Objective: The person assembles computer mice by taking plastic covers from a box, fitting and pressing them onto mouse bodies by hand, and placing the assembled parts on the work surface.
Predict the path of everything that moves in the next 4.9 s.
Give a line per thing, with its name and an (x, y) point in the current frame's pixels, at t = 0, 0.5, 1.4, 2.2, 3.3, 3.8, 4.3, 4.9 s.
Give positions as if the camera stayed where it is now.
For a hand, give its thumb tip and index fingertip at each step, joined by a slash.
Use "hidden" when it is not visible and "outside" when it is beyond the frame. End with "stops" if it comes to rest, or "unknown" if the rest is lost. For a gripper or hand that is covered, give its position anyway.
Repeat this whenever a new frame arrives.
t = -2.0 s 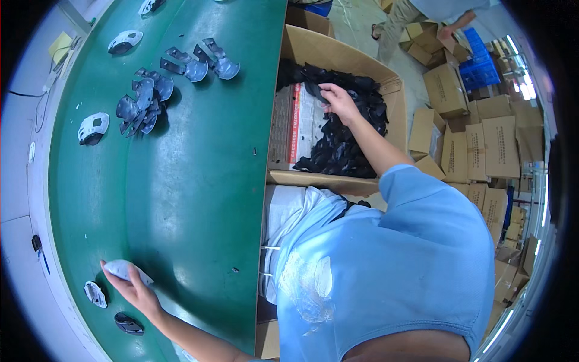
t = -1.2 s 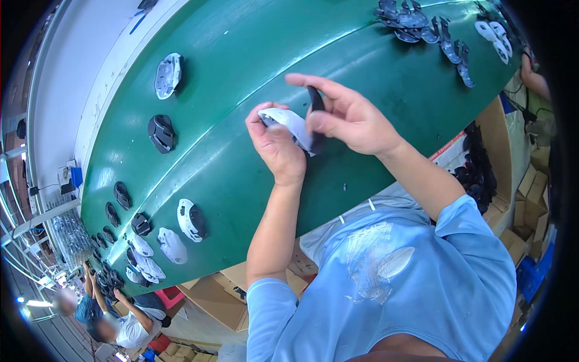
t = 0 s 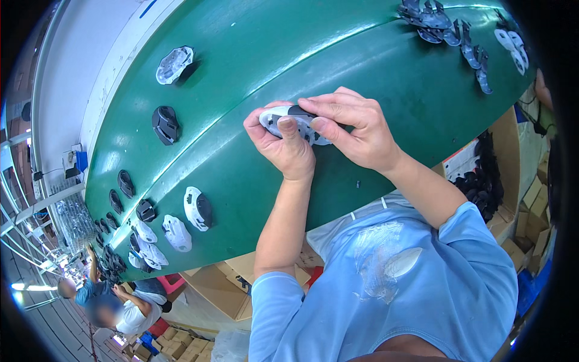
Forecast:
white mouse body: (289, 124) (283, 122) (287, 112) (298, 100) (313, 121) (319, 115) (320, 116) (315, 127)
black mouse top cover: (483, 73) (483, 73) (483, 73) (502, 97) (330, 117) (313, 117) (312, 119) (295, 135)
left hand: (287, 121)/(269, 110) (273, 126)/(266, 109) (255, 104)/(264, 89) (312, 121)/(296, 93) (319, 159)/(299, 83) (274, 111)/(293, 71) (284, 118)/(297, 80) (300, 136)/(291, 121)
right hand: (317, 123)/(304, 102) (311, 124)/(299, 103) (306, 107)/(303, 99) (507, 108)/(509, 102) (337, 138)/(330, 106) (375, 115)/(371, 84) (336, 145)/(332, 112) (325, 143)/(317, 111)

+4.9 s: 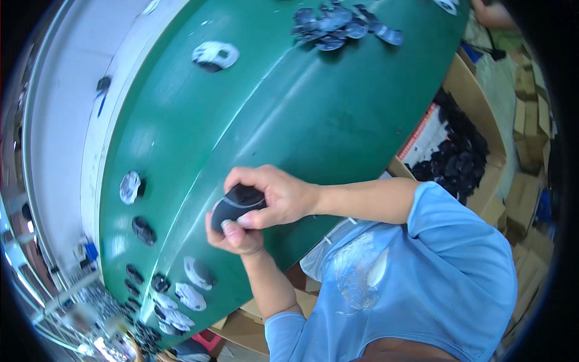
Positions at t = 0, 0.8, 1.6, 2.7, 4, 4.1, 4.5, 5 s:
black mouse top cover: (238, 207) hidden (162, 162) stops
white mouse body: (215, 55) (226, 55) (236, 96) (228, 213) (223, 190) (219, 193) (209, 190) (209, 196)
black side cover: hidden hidden hidden (250, 187) (244, 176) (240, 179) (250, 163) (261, 145)
left hand: (225, 222)/(225, 202) (200, 76)/(207, 44) (230, 104)/(214, 104) (207, 226)/(222, 179) (211, 187)/(221, 169) (216, 182)/(218, 170) (203, 187)/(213, 175) (183, 203)/(196, 184)
right hand: (243, 223)/(233, 195) (452, 120)/(452, 120) (465, 113)/(464, 112) (258, 187)/(243, 164) (244, 158)/(237, 160) (239, 163)/(236, 163) (228, 199)/(221, 193) (258, 155)/(250, 146)

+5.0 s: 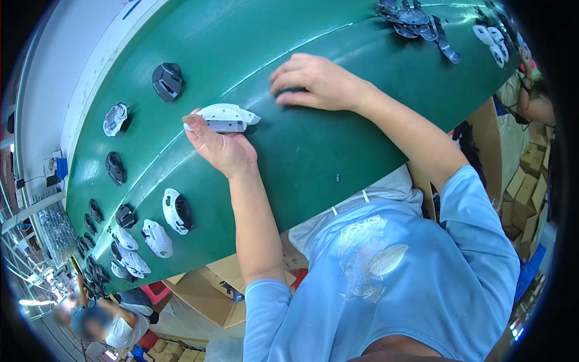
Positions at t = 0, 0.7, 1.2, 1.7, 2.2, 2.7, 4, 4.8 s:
white mouse body: (223, 118) (252, 117) (252, 113) (279, 116) (247, 117) (265, 105) (287, 102) (285, 103)
black side cover: (289, 91) (283, 107) (268, 105) (281, 93) hidden hidden hidden hidden
black mouse top cover: (446, 45) (446, 45) (446, 45) (446, 45) (446, 45) (446, 45) (328, 98) (300, 101)
left hand: (181, 125)/(200, 111) (217, 137)/(231, 104) (229, 115)/(235, 100) (253, 92)/(268, 86) (202, 114)/(219, 98) (227, 98)/(243, 87) (270, 103)/(282, 73) (280, 102)/(282, 70)
right hand: (282, 100)/(278, 88) (296, 121)/(285, 93) (283, 121)/(275, 105) (282, 96)/(283, 90) (271, 115)/(273, 104) (287, 96)/(292, 91) (320, 116)/(316, 75) (315, 121)/(301, 87)

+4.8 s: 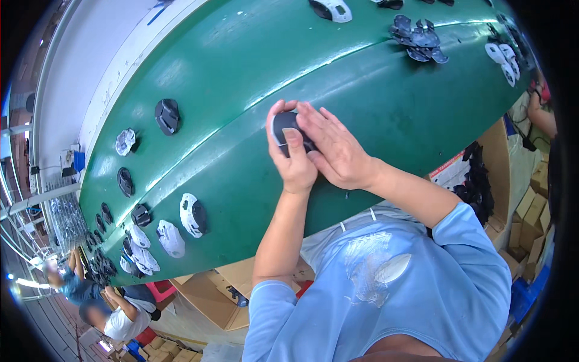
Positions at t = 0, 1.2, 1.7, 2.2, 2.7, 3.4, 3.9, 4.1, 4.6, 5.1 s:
white mouse body: (282, 134) (291, 133) (284, 129) (300, 138) (295, 142) (311, 118) (289, 146) (281, 152) (293, 149) (296, 144)
black mouse top cover: (294, 133) (291, 133) (284, 129) (307, 138) (296, 142) (304, 87) (279, 119) (274, 126) (283, 118) (287, 111)
left hand: (275, 135)/(282, 99) (251, 129)/(273, 104) (238, 122)/(266, 97) (293, 139)/(296, 136) (264, 127)/(281, 124) (288, 144)/(308, 132) (237, 155)/(267, 125) (230, 155)/(260, 131) (232, 148)/(269, 127) (252, 142)/(273, 124)
right hand: (311, 151)/(298, 118) (303, 161)/(303, 103) (312, 140)/(303, 104) (313, 141)/(305, 120) (297, 135)/(285, 117) (317, 110)/(313, 91) (305, 136)/(297, 115) (299, 144)/(291, 123) (301, 139)/(291, 119) (303, 132)/(293, 111)

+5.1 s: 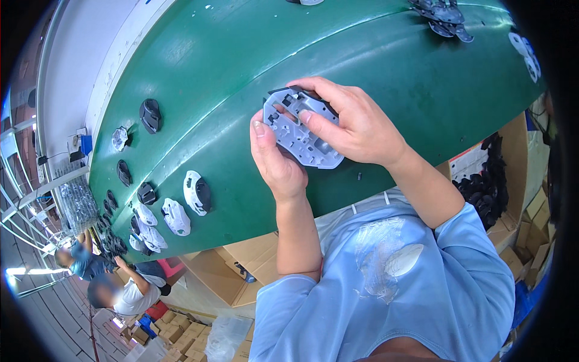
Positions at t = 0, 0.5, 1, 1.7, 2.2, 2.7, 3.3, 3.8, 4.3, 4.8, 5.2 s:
white mouse body: (301, 129) (300, 133) (321, 127) (325, 149) (312, 146) (336, 195) (335, 181) (343, 206) (349, 234) (356, 217) (361, 226)
black mouse top cover: (291, 89) (289, 94) hidden hidden hidden hidden hidden hidden hidden (345, 205) (350, 213)
left hand: (250, 126)/(276, 103) (245, 133)/(275, 108) (295, 144)/(278, 110) (327, 176)/(287, 145) (318, 193)/(273, 130) (330, 181)/(333, 162) (324, 169)/(328, 159) (331, 184)/(333, 183) (343, 216)/(339, 217) (346, 211)/(343, 199) (353, 219)/(350, 207)
right hand: (310, 115)/(298, 90) (308, 123)/(298, 91) (319, 114)/(301, 93) (332, 182)/(298, 118) (321, 171)/(291, 120) (342, 164)/(326, 144) (352, 153)/(342, 143) (360, 177)/(360, 162) (371, 217)/(377, 200) (367, 199)/(355, 191) (368, 211)/(360, 202)

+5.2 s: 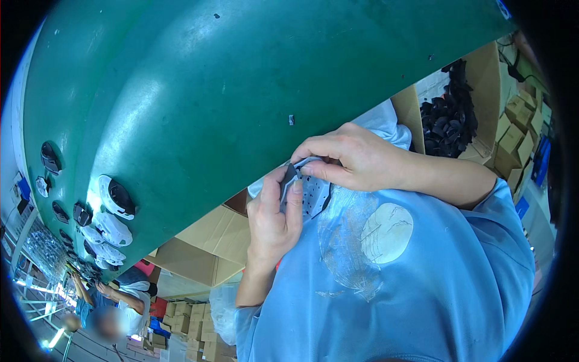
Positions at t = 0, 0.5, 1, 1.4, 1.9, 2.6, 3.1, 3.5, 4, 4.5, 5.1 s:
white mouse body: (308, 190) (309, 191) (312, 194) (321, 192) (130, 255) hidden hidden hidden hidden hidden (85, 289)
black mouse top cover: (289, 176) (290, 179) (292, 183) (299, 182) hidden hidden hidden hidden hidden hidden hidden
white mouse body: hidden hidden hidden hidden hidden (76, 4) (93, 7) (60, 55) (161, 59) (170, 34) (127, 83)
black side cover: hidden hidden hidden hidden hidden hidden hidden hidden (450, 65) (499, 79) (169, 56)
left hand: (295, 182)/(288, 166) (295, 186)/(288, 172) (297, 188)/(289, 174) (304, 187)/(295, 171) (153, 227)/(138, 216) (118, 247)/(102, 251) (85, 38)/outside (70, 55)/(54, 47) (173, 68)/(152, 72) (200, 45)/(169, 15) (115, 118)/(142, 50)
right hand: (312, 171)/(299, 161) (315, 174)/(305, 162) (316, 177)/(307, 166) (320, 176)/(313, 165) (310, 154)/(291, 132) (297, 120)/(285, 113) (372, 98)/(360, 84) (502, 45)/(497, 39) (447, 61)/(451, 64) (504, 87)/(494, 66) (194, 49)/(155, 23)

